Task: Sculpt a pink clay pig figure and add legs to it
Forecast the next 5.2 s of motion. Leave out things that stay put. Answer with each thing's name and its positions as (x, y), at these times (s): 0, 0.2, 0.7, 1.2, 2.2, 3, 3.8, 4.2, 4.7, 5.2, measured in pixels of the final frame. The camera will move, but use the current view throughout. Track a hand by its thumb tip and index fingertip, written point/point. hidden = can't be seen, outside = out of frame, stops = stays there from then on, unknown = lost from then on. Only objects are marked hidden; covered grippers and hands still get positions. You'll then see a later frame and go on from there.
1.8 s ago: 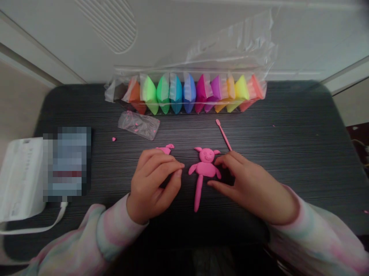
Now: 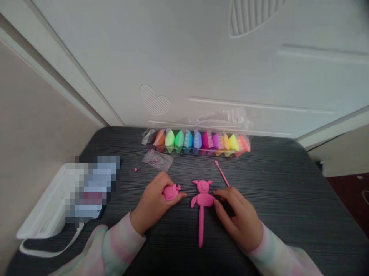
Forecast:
lump of pink clay: (170, 192) (170, 195) (180, 228) (175, 217) (185, 218) (195, 210) (199, 222) (196, 222) (202, 207) (190, 220)
left hand: (183, 192)/(172, 192) (184, 195)/(173, 196) (179, 210)/(181, 220) (184, 195)/(191, 196) (184, 201)/(191, 192) (189, 197)/(196, 189) (188, 204)/(193, 191) (189, 205)/(195, 195) (185, 189)/(190, 177) (188, 197)/(193, 185)
right hand: (219, 202)/(212, 197) (220, 202)/(214, 197) (185, 222)/(180, 210) (178, 220)/(179, 216) (178, 223)/(176, 206) (201, 196)/(199, 183) (189, 212)/(189, 195) (191, 207)/(190, 194) (229, 186)/(221, 172) (200, 200)/(196, 190)

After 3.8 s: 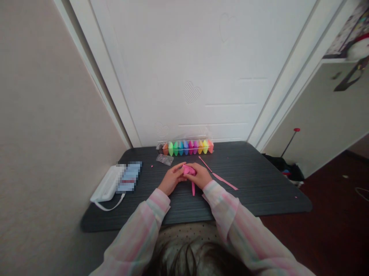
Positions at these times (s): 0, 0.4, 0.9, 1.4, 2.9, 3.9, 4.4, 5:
lump of pink clay: (188, 170) (187, 171) (189, 163) (185, 169) (175, 170) stops
rolled pink clay leg: hidden hidden hidden hidden hidden hidden (191, 176) (185, 183)
left hand: (183, 167)/(186, 164) (183, 167)/(187, 166) (181, 161)/(183, 159) (183, 164)/(185, 162) (177, 167)/(184, 154) (168, 166)/(186, 147) (177, 165)/(191, 153) (178, 171)/(187, 170)
right hand: (184, 172)/(183, 166) (185, 171)/(184, 168) (201, 157)/(198, 154) (189, 166)/(187, 164) (188, 181)/(188, 164) (167, 177)/(178, 151) unknown

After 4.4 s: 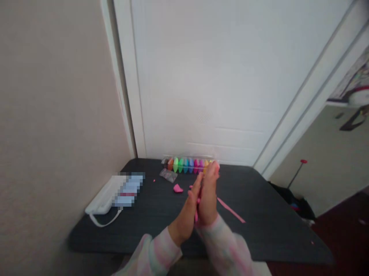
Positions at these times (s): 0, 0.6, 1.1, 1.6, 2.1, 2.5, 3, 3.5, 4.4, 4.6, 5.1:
rolled pink clay leg: (198, 201) (189, 207) (187, 207) (223, 225) stops
pink plastic knife: (231, 210) (231, 210) (231, 210) (231, 210) (231, 210) (229, 208) (224, 207) (228, 200) (231, 198) (231, 197) (229, 196)
left hand: (186, 187)/(200, 174) (184, 193)/(194, 192) (192, 202)/(192, 193) (183, 208)/(179, 197) (186, 216)/(192, 212) (191, 216)/(197, 215) (189, 217)/(197, 215) (190, 224)/(198, 218) (190, 224)/(199, 221) (191, 224)/(200, 221) (191, 215)/(197, 207)

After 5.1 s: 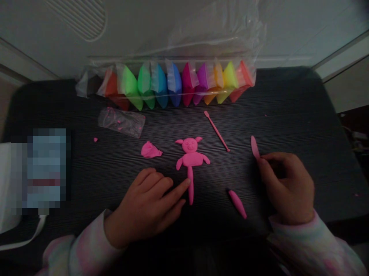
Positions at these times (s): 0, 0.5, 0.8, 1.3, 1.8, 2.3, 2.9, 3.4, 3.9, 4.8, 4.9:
pink clay pig figure: (192, 159) (192, 159) (191, 158) (204, 156) (203, 162) (204, 164) (204, 164) (203, 165) (200, 163) (198, 155) (198, 155)
left hand: (179, 199)/(190, 184) (174, 189)/(180, 181) (170, 183)/(176, 180) (195, 182)/(198, 180) (195, 182)/(197, 180) (195, 181)/(196, 180) (195, 180)/(195, 173) (194, 178)/(195, 171) (181, 173)/(182, 160) (175, 183)/(180, 180) (177, 191)/(182, 189)
right hand: (261, 162)/(262, 160) (201, 170)/(199, 154) (198, 167)/(198, 154) (206, 172)/(210, 154) (201, 172)/(201, 162) (200, 177)/(192, 166) (198, 176)/(194, 166) (197, 179)/(192, 165) (199, 174)/(194, 160) (200, 160)/(200, 147) (201, 160)/(203, 148)

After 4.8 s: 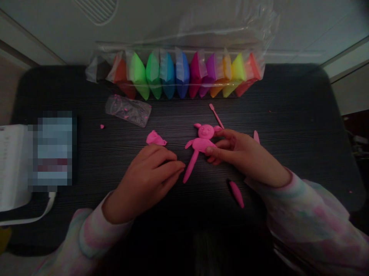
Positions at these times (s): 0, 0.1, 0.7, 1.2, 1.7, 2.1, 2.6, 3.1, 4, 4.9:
left hand: (178, 170)/(183, 168) (180, 178)/(185, 176) (177, 174)/(180, 174) (165, 159)/(169, 157) (186, 190)/(178, 186) (182, 186)/(187, 182) stops
right hand: (204, 150)/(204, 138) (204, 150)/(206, 139) (209, 151)/(209, 141) (202, 148)/(203, 144) (210, 148)/(209, 145) (206, 168)/(198, 166) (210, 163)/(203, 160) (211, 161)/(204, 159) (214, 158)/(207, 158) (229, 148)/(220, 147)

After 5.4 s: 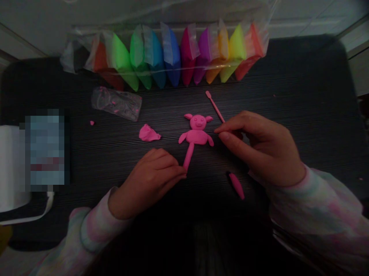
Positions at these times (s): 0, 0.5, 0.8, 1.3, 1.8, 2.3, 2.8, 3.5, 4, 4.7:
pink clay pig figure: (196, 137) (196, 137) (207, 130) (212, 129) (201, 141) (194, 151) (197, 147) (197, 146) (196, 146) (192, 150)
left hand: (183, 176)/(185, 174) (178, 176)/(180, 169) (166, 164)/(169, 165) (165, 162)/(167, 163) (161, 160)/(166, 156) (190, 170)/(177, 136) (191, 169)/(178, 137) (188, 165)/(178, 138) (189, 163)/(174, 137) (186, 161)/(171, 134)
right hand: (221, 136)/(215, 136) (198, 146)/(205, 134) (209, 145)/(217, 128) (213, 145)/(226, 123) (205, 155)/(213, 137) (197, 166)/(205, 150) (198, 157)/(210, 144) (194, 158)/(197, 135) (194, 159)/(200, 139) (192, 165)/(196, 143)

